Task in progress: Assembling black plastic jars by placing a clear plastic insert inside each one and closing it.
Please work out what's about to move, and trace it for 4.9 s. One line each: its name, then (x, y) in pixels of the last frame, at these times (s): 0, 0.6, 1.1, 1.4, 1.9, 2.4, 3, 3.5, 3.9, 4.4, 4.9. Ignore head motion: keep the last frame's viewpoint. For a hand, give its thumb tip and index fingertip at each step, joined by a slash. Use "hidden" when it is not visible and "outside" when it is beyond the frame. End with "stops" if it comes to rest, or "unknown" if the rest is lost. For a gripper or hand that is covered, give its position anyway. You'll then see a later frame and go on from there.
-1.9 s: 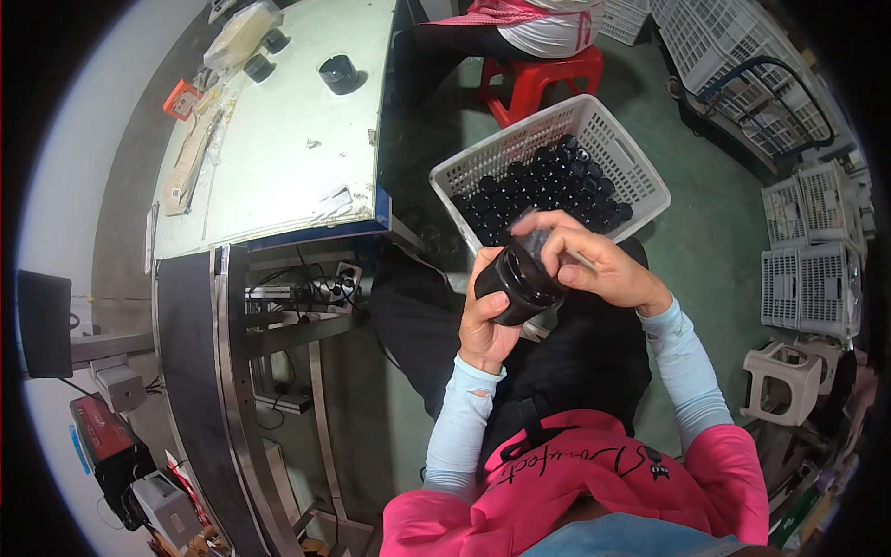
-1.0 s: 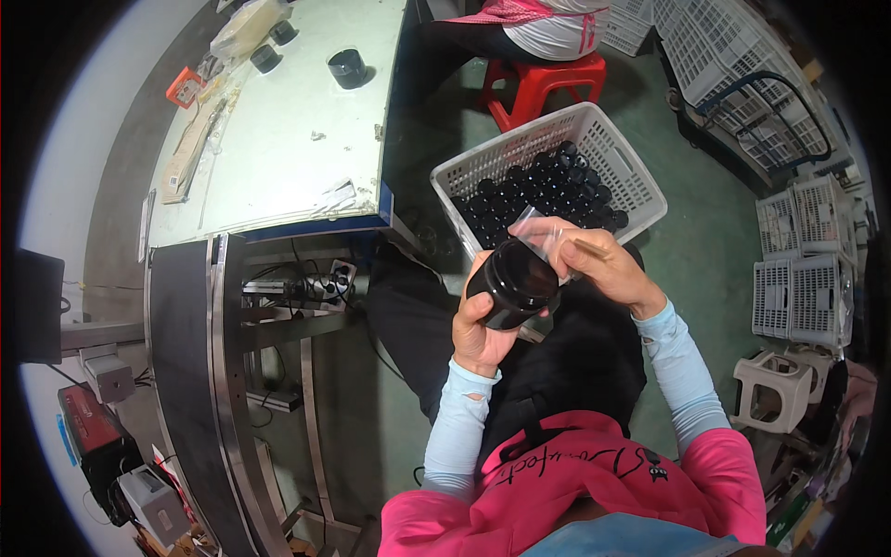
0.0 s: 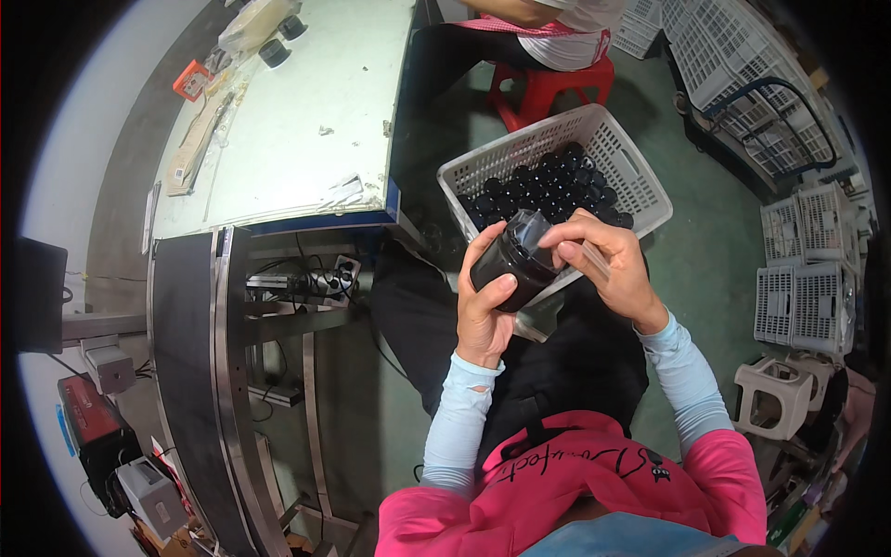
black plastic jar: (512, 269) (507, 254) (501, 248) (496, 244) (485, 211) (496, 205) (505, 198) (476, 183) (329, 122) (319, 93) (342, 79)
stack of flat clear plastic sleeves: (594, 258) (594, 259) (572, 251) (580, 223) (567, 223) (567, 217) (575, 210) (566, 206) (606, 238) (581, 217) (543, 190)
clear plastic sleeve: (529, 234) (516, 228) (508, 224) (500, 220) (490, 189) (502, 182) (513, 176) (480, 167) (330, 115) (313, 87) (337, 73)
left hand: (508, 277)/(500, 224) (496, 261)/(489, 212) (482, 249)/(484, 208) (458, 244)/(485, 212) (472, 222)/(478, 181) (499, 220)/(466, 173) (505, 214)/(497, 181) (489, 201)/(470, 169) (348, 124)/(330, 121) (326, 111)/(309, 117) (332, 123)/(317, 122)
right hand: (559, 251)/(551, 246) (556, 253)/(551, 235) (558, 235)/(545, 226) (549, 225)/(551, 184) (544, 216)/(525, 179) (537, 211)/(518, 178) (546, 204)/(527, 175) (543, 205)/(529, 179) (589, 230)/(584, 223) (567, 221)/(572, 216) (539, 192)/(535, 181)

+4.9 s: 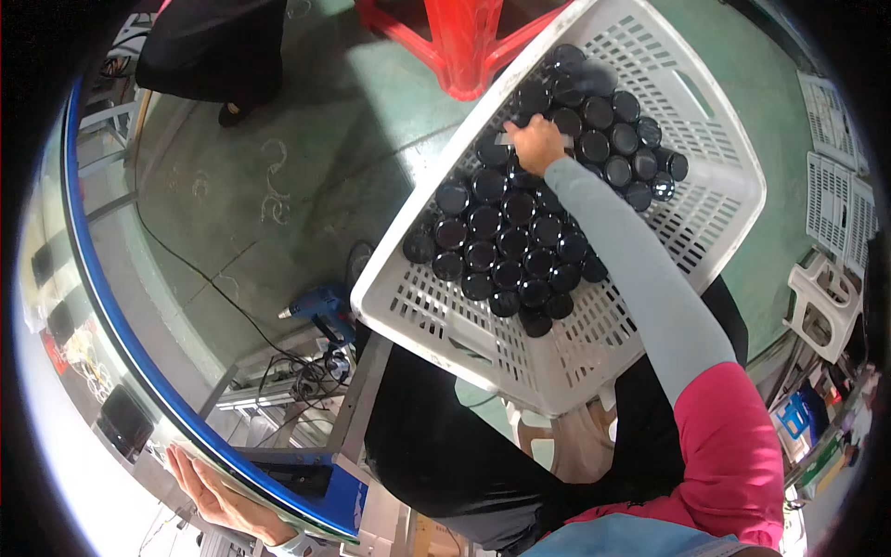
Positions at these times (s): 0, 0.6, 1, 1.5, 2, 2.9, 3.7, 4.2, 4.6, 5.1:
black plastic jar: (530, 135) (531, 138) (602, 315) (543, 512) outside outside outside outside outside (545, 556)
stack of flat clear plastic sleeves: (529, 139) (535, 137) (644, 304) (594, 544) outside outside outside outside outside outside
clear plastic sleeve: hidden hidden hidden hidden outside outside (588, 556) outside outside outside
left hand: (194, 464)/(177, 446) (200, 455)/(177, 441) (285, 496)/(230, 488) (492, 516)/(535, 507) outside outside outside outside outside outside/(526, 555)
right hand: (523, 146)/(509, 126) (531, 148)/(553, 125) (616, 346)/(630, 279) outside/(583, 527) outside/(570, 553) outside outside/(594, 553) outside outside outside

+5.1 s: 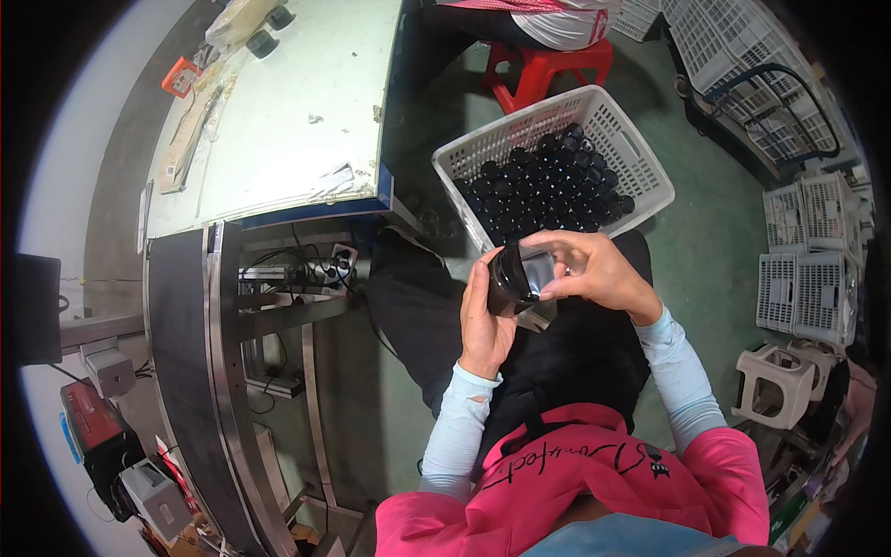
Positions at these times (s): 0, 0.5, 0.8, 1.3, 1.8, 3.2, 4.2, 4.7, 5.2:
black plastic jar: (515, 278) (509, 284) (513, 281) (513, 278) (512, 272) (458, 208) (327, 70) stops
stack of flat clear plastic sleeves: (571, 259) (572, 240) (569, 245) (557, 249) (564, 239) (583, 218) (604, 190) (545, 189) (567, 173)
clear plastic sleeve: (537, 272) (538, 261) (539, 263) (530, 263) (524, 257) (454, 185) (322, 65) stops
left hand: (472, 264)/(503, 249) (500, 295)/(513, 253) (509, 293)/(509, 254) (513, 289)/(505, 235) (505, 281)/(504, 233) (409, 218)/(452, 189) (314, 117)/(293, 121) (319, 123)/(301, 121) (321, 126)/(301, 124)
right hand: (547, 298)/(528, 246) (543, 280)/(527, 241) (544, 261)/(534, 233) (549, 253)/(526, 232) (544, 241)/(532, 226) (568, 214)/(552, 200) (588, 197)/(588, 194) (555, 191)/(549, 181) (563, 190)/(567, 164)

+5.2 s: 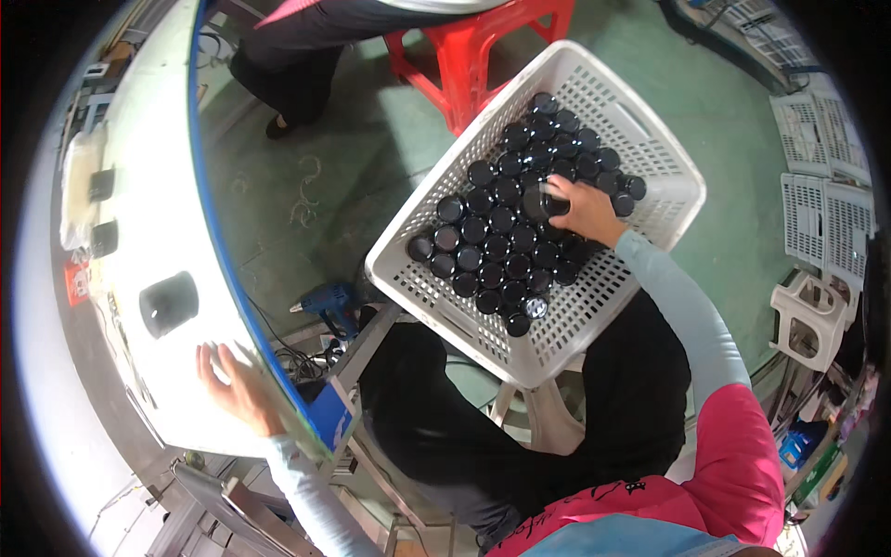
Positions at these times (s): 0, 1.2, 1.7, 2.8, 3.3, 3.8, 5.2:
black plastic jar: (546, 202) (517, 512) (517, 506) (567, 516) (564, 511) (529, 499) (510, 534)
stack of flat clear plastic sleeves: (557, 192) (582, 453) (571, 463) (604, 421) (609, 420) (597, 482) (533, 527)
clear plastic sleeve: hidden hidden (526, 467) (564, 441) (574, 435) (562, 493) (532, 533)
left hand: (221, 345)/(202, 344) (468, 504)/(528, 486) (467, 499)/(526, 473) (568, 513)/(578, 489) (567, 508)/(572, 486) (480, 497)/(518, 481) (488, 546)/(501, 512)
right hand: (558, 220)/(554, 178) (560, 470)/(549, 456) (554, 478)/(550, 469) (572, 438)/(572, 428) (583, 432)/(580, 420) (574, 500)/(573, 479) (548, 546)/(513, 514)

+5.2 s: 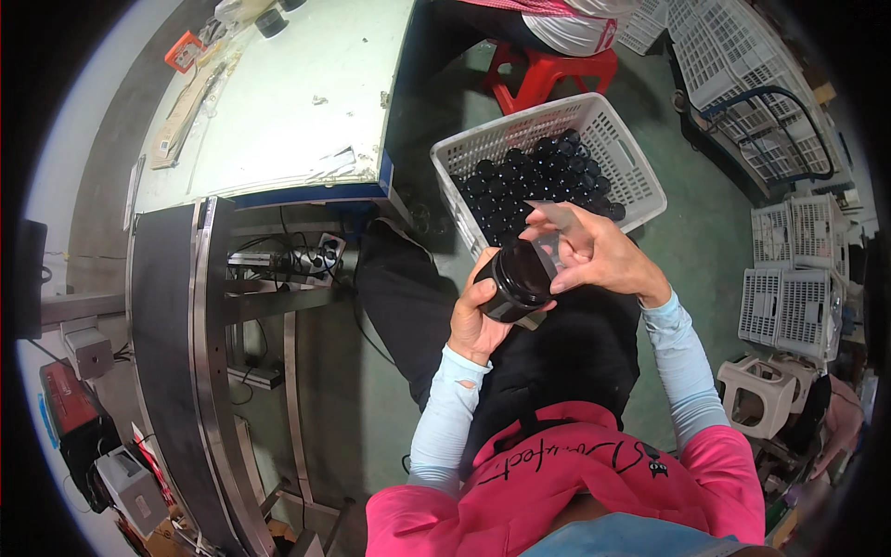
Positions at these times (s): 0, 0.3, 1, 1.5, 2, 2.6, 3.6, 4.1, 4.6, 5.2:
black plastic jar: (514, 281) (517, 285) (523, 266) (524, 263) (519, 265) (509, 248) (508, 239) (506, 229) (507, 225) (517, 208)
stack of flat clear plastic sleeves: (553, 217) (546, 219) (545, 204) (572, 184) (568, 193) (561, 229) (545, 241) (556, 204) (551, 197) (566, 186)
clear plastic sleeve: (544, 253) (541, 259) (542, 244) (545, 239) (540, 237) (516, 223) (512, 213) (513, 206) (516, 202) (523, 191)
left hand: (493, 278)/(510, 253) (510, 284)/(511, 254) (512, 261)/(525, 225) (515, 253)/(525, 219) (513, 259)/(522, 217) (495, 239)/(494, 208) (465, 228)/(498, 215) (478, 227)/(473, 196) unknown
right hand: (555, 284)/(534, 214) (548, 286)/(526, 217) (540, 238)/(528, 199) (544, 217)/(550, 195) (544, 239)/(540, 201) (542, 236)/(535, 222) (529, 240)/(530, 213) (525, 232)/(526, 201) (517, 229)/(515, 196) (533, 219)/(525, 183)

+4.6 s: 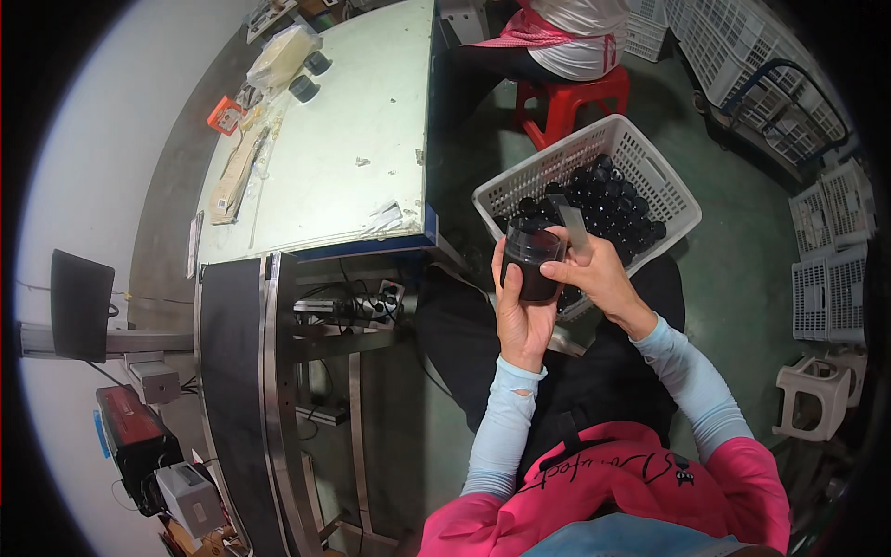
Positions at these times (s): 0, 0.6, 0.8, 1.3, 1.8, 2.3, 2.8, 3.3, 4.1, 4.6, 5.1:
black plastic jar: (532, 263) (539, 246) (540, 233) (450, 157) (367, 133) (363, 120) stops
black plastic jar: hidden hidden hidden hidden hidden hidden hidden (620, 229) (609, 210) (581, 217) (534, 263)
stack of flat clear plastic sleeves: (574, 231) (586, 218) (583, 208) (599, 189) (640, 215) (627, 230) (625, 235) (612, 223) (614, 202) (597, 201) (599, 220)
clear plastic sleeve: (535, 242) (541, 232) (543, 219) (451, 142) (361, 126) (357, 114) stops
right hand: (545, 265)/(543, 234) (559, 254)/(551, 221) (559, 247)/(547, 212) (578, 205)/(569, 187) (624, 222)/(622, 223) (614, 238)/(609, 238) (613, 242)/(607, 245) (610, 232)/(618, 228) (608, 213)/(625, 208) (595, 232)/(603, 201) (594, 222)/(575, 222)

